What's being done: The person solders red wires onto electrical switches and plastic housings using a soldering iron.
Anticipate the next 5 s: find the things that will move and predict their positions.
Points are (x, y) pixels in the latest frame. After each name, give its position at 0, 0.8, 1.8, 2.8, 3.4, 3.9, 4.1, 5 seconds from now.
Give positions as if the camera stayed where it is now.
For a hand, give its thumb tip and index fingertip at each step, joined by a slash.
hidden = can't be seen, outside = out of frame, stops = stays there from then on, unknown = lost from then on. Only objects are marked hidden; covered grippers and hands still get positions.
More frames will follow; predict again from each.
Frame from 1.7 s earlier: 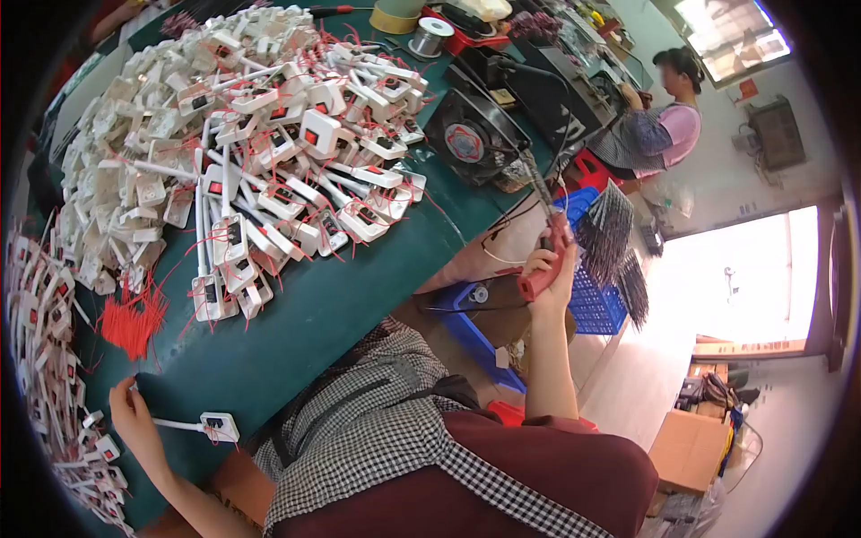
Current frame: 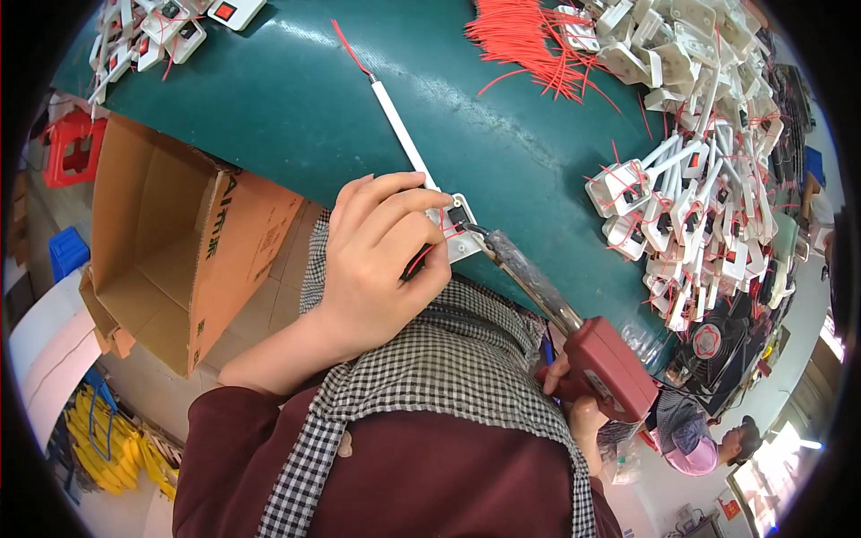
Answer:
red soldering gun: (601, 360) (601, 365) (603, 360) (599, 364) (611, 358) (625, 359) (634, 355) (635, 358)
white switch housing with tube: (452, 225) (451, 224) (452, 223) (455, 221) (453, 221) (450, 225) (444, 229) (464, 237)
short red wire: (422, 256) (425, 258) (426, 260) (435, 262) (432, 266) (440, 271) hidden hidden
left hand: (425, 244)/(426, 244) (433, 246)/(428, 247) (428, 249)/(431, 246) (439, 241)/(441, 239) (443, 248)/(442, 240) (445, 250)/(472, 211) (440, 244)/(496, 292) (461, 257)/(553, 355)
right hand: (582, 415)/(580, 324) (575, 416)/(586, 326) (594, 412)/(578, 329) (580, 412)/(582, 321) (591, 413)/(585, 324) (612, 410)/(597, 326) (629, 403)/(601, 328) (630, 401)/(617, 326)

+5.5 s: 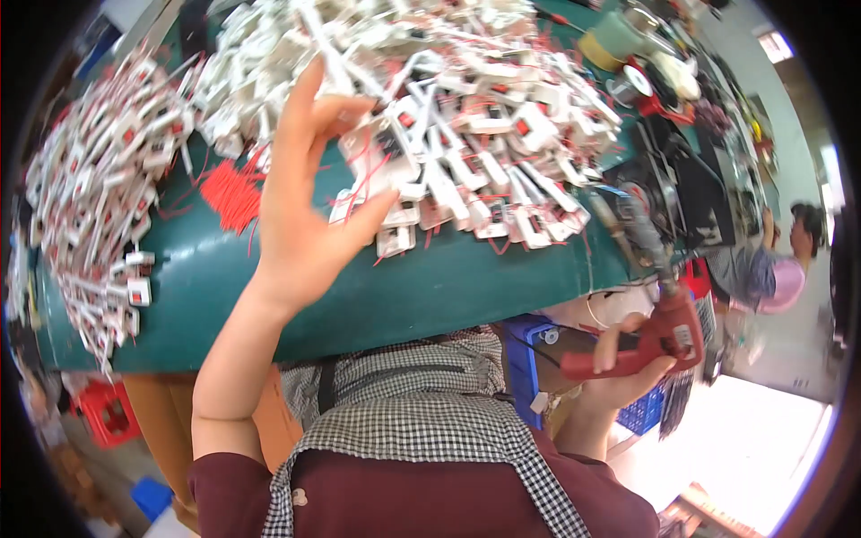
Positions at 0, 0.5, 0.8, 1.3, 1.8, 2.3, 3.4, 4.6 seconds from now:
red soldering gun: (666, 330) (669, 333) (662, 327) (686, 325) (686, 290) (731, 326) (697, 300) (588, 300)
white switch housing with tube: (381, 151) (396, 90) (396, 90) (396, 90) hidden hidden hidden hidden
white switch housing with tube: hidden hidden hidden hidden hidden (159, 156) (172, 140) (279, 346)
left hand: (390, 187)/(319, 60) (336, 118)/(331, 42) (224, 205)/(207, 160) (182, 270)/(167, 245) (184, 288)/(165, 267) (184, 280)/(168, 264) (176, 137)/(175, 142) (293, 373)/(279, 374)
right hand: (673, 366)/(651, 300) (682, 344)/(674, 319) (674, 335)/(665, 310) (698, 319)/(686, 301) (679, 299)/(686, 292) (712, 313)/(736, 297) (679, 302)/(692, 280) (566, 354)/(578, 263)

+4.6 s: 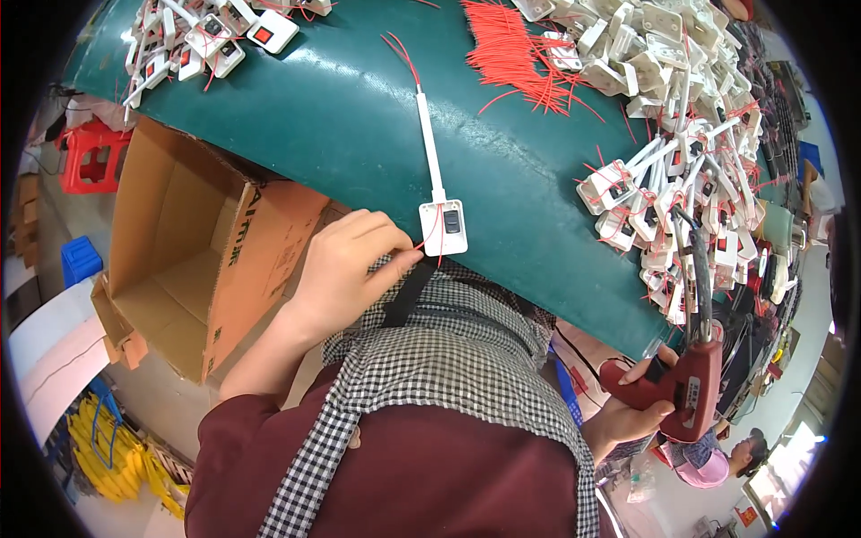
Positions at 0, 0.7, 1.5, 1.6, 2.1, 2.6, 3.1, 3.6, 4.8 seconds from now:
red soldering gun: (690, 383) (624, 372) (593, 348) (594, 348) (593, 351) (604, 345) (638, 352) (618, 366) (590, 357)
short red wire: (500, 97) (500, 97) (500, 97) (500, 97) (500, 97) (500, 97) (473, 149) (441, 213) (420, 242)
left hand: (413, 258)/(397, 249) (427, 213)/(433, 204) (428, 231)/(429, 226) (428, 232)/(429, 225) (426, 234)/(430, 227) (425, 234)/(429, 227) (500, 103)/(493, 91) (429, 209)/(429, 200) (428, 240)/(427, 235)
right hand: (671, 409)/(688, 353) (605, 416)/(591, 341) (573, 396)/(578, 312) (571, 397)/(577, 313) (569, 400)/(576, 317) (590, 393)/(578, 315) (627, 393)/(610, 325) (611, 410)/(594, 334) (569, 403)/(574, 322)

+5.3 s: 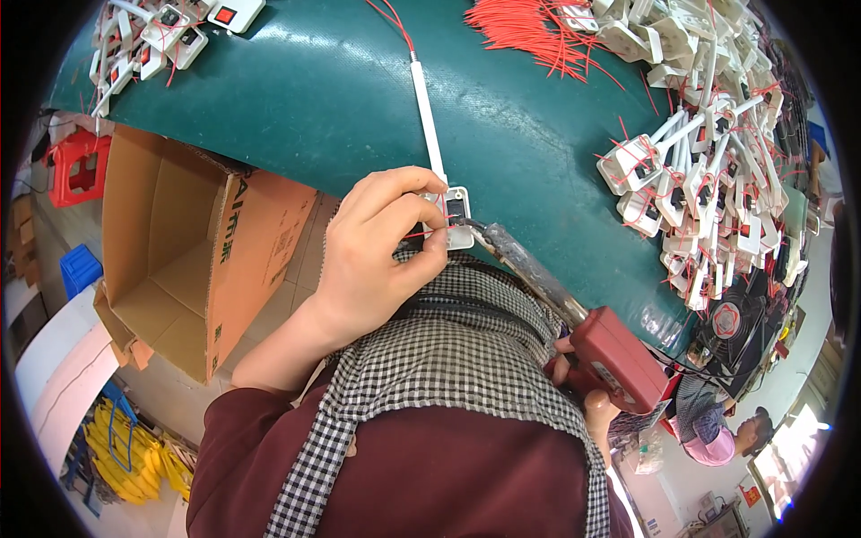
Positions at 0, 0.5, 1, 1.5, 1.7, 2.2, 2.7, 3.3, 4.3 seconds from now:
red soldering gun: (612, 354) (632, 349) (713, 403) (706, 380) (707, 389) (711, 377) (713, 374) (711, 381) (711, 402)
white switch housing with tube: outside outside outside outside outside outside outside (441, 187) (436, 179)
short red wire: (420, 234) (450, 236) hidden hidden hidden hidden hidden hidden hidden
left hand: (427, 230)/(428, 225) (431, 241)/(457, 204) (647, 239)/(710, 193) outside outside (349, 2)/outside (363, 20)/(374, 15) (426, 164)/(459, 165) (416, 224)/(417, 214)
right hand: (592, 408)/(587, 313) (616, 403)/(600, 314) (705, 421)/(713, 362) (693, 406)/(696, 346) (694, 413)/(698, 352) (705, 392)/(697, 338) (708, 391)/(699, 339) (706, 403)/(704, 344) (700, 438)/(702, 360)

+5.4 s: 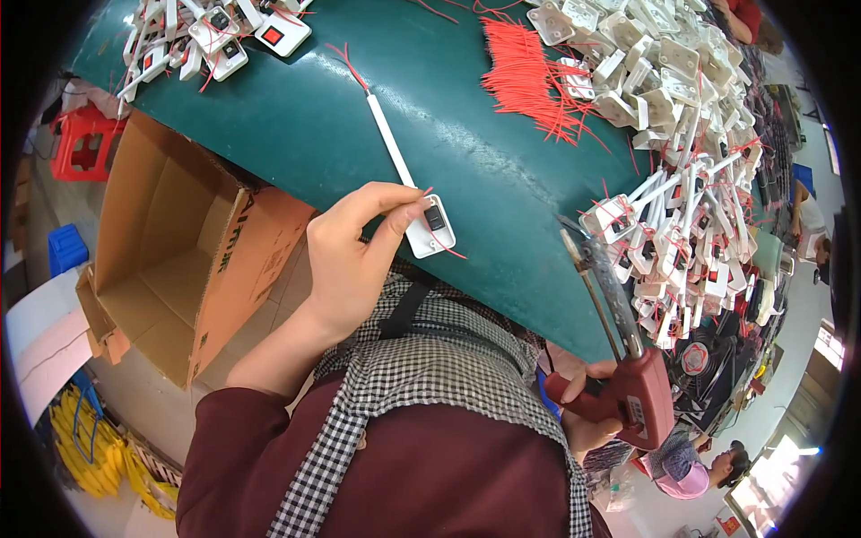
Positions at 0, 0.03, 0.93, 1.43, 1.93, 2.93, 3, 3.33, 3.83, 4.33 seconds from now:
red soldering gun: (639, 393) (638, 390) (590, 355) (592, 354) (606, 351) (602, 341) (603, 340) (599, 339) (599, 342) (608, 341)
left hand: (410, 208)/(413, 195) (407, 207)/(410, 196) (418, 232)/(414, 223) (412, 242)/(414, 233) (410, 233)/(415, 214) (415, 232)/(408, 224) stops
right hand: (627, 437)/(597, 356) (626, 436)/(594, 355) (574, 403)/(554, 332) (576, 403)/(553, 332) (596, 406)/(566, 334) (594, 395)/(578, 314) (594, 394)/(579, 313) (587, 392)/(574, 315) (590, 395)/(572, 318) (600, 398)/(573, 320)

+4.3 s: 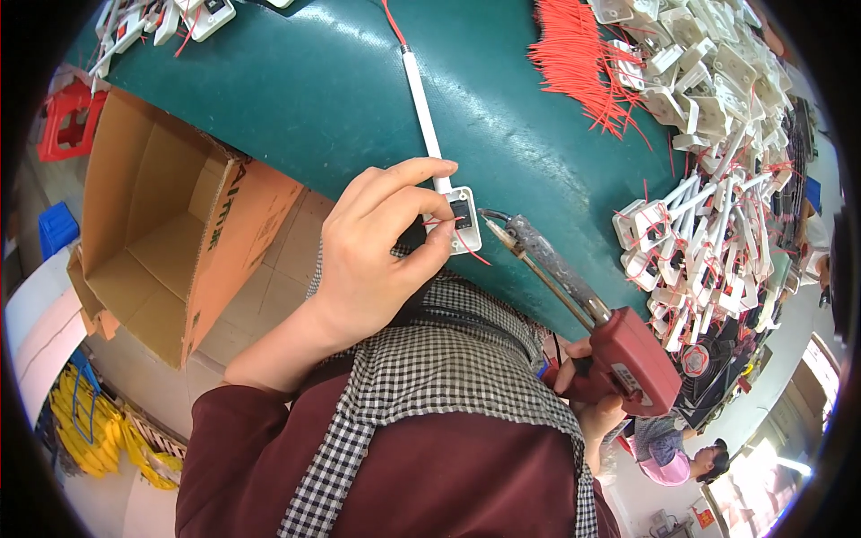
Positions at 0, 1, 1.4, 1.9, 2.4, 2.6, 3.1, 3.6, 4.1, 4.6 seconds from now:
red soldering gun: (628, 355) (649, 388) (651, 390) (651, 388) (652, 388) (653, 387) (645, 393) (608, 374) (602, 363) (610, 369)
short red wire: hidden hidden hidden hidden hidden (510, 114) (487, 146) (434, 228) (438, 232) (438, 235)
left hand: (440, 222)/(433, 217) (572, 87)/(566, 78) (569, 82)/(567, 73) (568, 75)/(572, 65) (566, 71)/(564, 64) (499, 100)/(496, 94) (468, 154)/(469, 144) (437, 228)/(436, 221) stops
right hand: (616, 416)/(593, 323) (642, 431)/(630, 352) (638, 428)/(639, 353) (640, 430)/(633, 353) (639, 431)/(627, 354) (639, 426)/(633, 354) (629, 436)/(622, 356) (593, 426)/(579, 330) (577, 419)/(586, 324) (595, 423)/(576, 333)

